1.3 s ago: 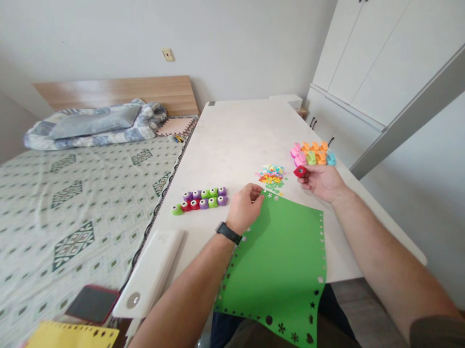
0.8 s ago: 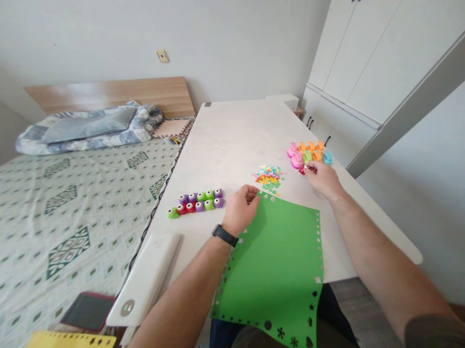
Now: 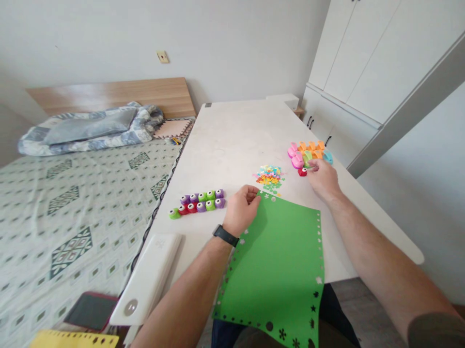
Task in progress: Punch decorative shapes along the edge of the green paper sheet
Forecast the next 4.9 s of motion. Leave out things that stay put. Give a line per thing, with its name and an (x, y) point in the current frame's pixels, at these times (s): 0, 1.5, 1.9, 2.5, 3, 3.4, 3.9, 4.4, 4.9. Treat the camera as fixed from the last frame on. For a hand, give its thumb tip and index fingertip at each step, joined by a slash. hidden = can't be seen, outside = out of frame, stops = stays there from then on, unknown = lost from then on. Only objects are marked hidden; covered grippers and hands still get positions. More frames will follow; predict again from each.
small purple craft punch: (185, 200) (180, 204) (174, 184) (271, 183) (279, 185) (279, 188) stops
right hand: (308, 171)/(308, 164) (182, 206)/(183, 200) (180, 183)/(182, 181) (272, 189)/(268, 178) (279, 191)/(276, 181) (279, 196)/(276, 185) (278, 199)/(274, 186) (277, 198)/(272, 187) (279, 202)/(272, 191)

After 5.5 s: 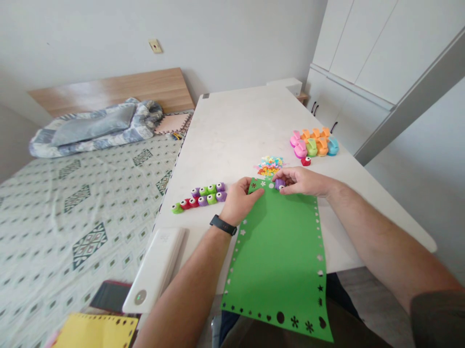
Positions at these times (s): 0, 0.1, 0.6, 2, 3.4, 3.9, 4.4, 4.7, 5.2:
small purple craft punch: (279, 184) (278, 184) (279, 183) (278, 186) (276, 191) (274, 192) (275, 188) (276, 179) (279, 170)
left hand: (267, 190)/(261, 186) (266, 190)/(261, 186) (267, 190)/(262, 185) (270, 191)/(262, 180) (280, 202)/(276, 188) (279, 201)/(276, 191) (277, 203)/(272, 184) (268, 199)/(267, 186) (263, 194)/(265, 186)
right hand: (280, 194)/(273, 184) (280, 193)/(272, 183) (279, 193)/(274, 185) (277, 196)/(273, 188) (279, 199)/(272, 194) (276, 200)/(271, 195) (274, 198)/(268, 190) (273, 188)/(270, 181) (280, 161)/(276, 172)

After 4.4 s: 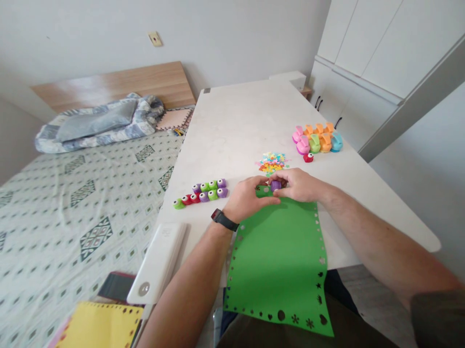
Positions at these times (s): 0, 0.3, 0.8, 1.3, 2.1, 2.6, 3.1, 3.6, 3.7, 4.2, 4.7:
small purple craft punch: (276, 185) (277, 176) (281, 166) (285, 160) (284, 164) (284, 164) (289, 155) (323, 145) (324, 148) (318, 155) (315, 157)
left hand: (277, 200)/(273, 181) (269, 196)/(268, 182) (264, 191)/(266, 182) stops
right hand: (275, 195)/(269, 187) (274, 184)/(271, 178) (282, 158)/(277, 169) (289, 153)/(280, 165) (282, 158)/(287, 165) (282, 158)/(287, 166) (289, 149)/(294, 157) (319, 147)/(320, 147) (318, 154)/(325, 152) (316, 160)/(319, 153) (319, 155)/(324, 147)

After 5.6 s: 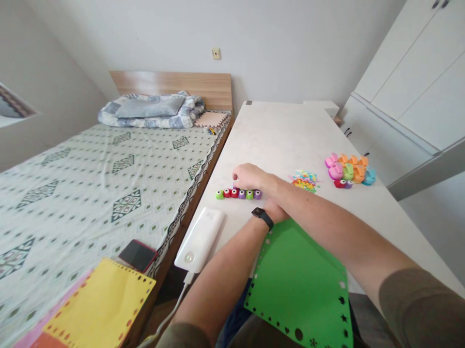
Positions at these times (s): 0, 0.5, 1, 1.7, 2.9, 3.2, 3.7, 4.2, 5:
green paper sheet: (302, 278) (302, 278) (307, 265) (308, 264) stops
small purple craft punch: (236, 186) (244, 168) (313, 186) (313, 196) (312, 198) stops
right hand: (236, 186)/(235, 182) (245, 169)/(248, 167) (314, 193)/(310, 179) (313, 203)/(306, 192) (312, 208)/(304, 196) (311, 206)/(304, 196) (311, 206)/(303, 196) (311, 206)/(305, 199) (309, 207)/(305, 201)

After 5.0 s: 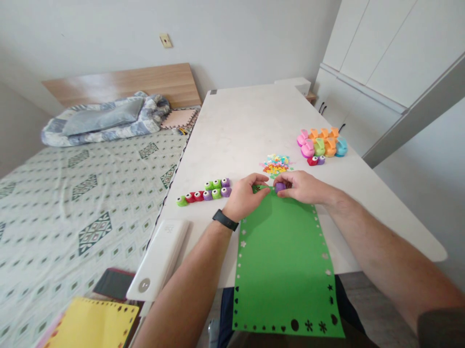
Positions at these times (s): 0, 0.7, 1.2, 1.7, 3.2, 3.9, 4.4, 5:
small purple craft punch: (280, 188) (277, 189) (275, 191) (274, 190) (281, 171) (280, 173) (309, 145) (331, 158)
left hand: (270, 189)/(270, 180) (284, 203)/(279, 179) (282, 201)/(276, 190) (280, 200)/(273, 191) (271, 195)/(271, 183) (273, 196)/(275, 180) (271, 194)/(272, 187) (270, 194)/(272, 187)
right hand: (279, 195)/(276, 189) (277, 196)/(273, 191) (276, 198)/(272, 193) (274, 197)/(271, 193) (281, 163)/(277, 173) (280, 162)/(277, 177) (306, 146)/(307, 142) (328, 162)/(329, 158)

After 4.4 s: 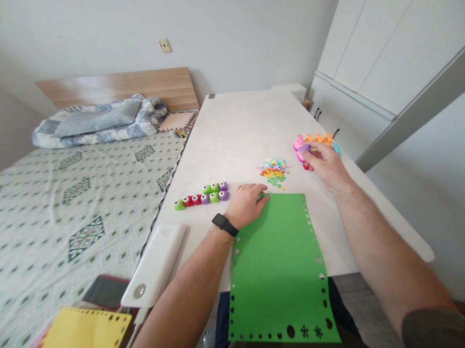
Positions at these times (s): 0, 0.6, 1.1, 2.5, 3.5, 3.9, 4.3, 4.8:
green paper sheet: (277, 262) (277, 262) (277, 262) (274, 274) (279, 259) stops
small purple craft punch: (304, 151) (326, 162) (325, 163) stops
small green craft punch: (206, 189) (206, 189) (206, 189) (196, 177) (273, 191) (273, 187) (274, 190) (274, 193)
right hand: (302, 152)/(303, 147) (323, 166)/(324, 162) (323, 165)/(327, 161) (201, 177)/(203, 174) (275, 195)/(270, 183) (275, 193)/(270, 181) (276, 196)/(270, 184) (277, 201)/(268, 188)

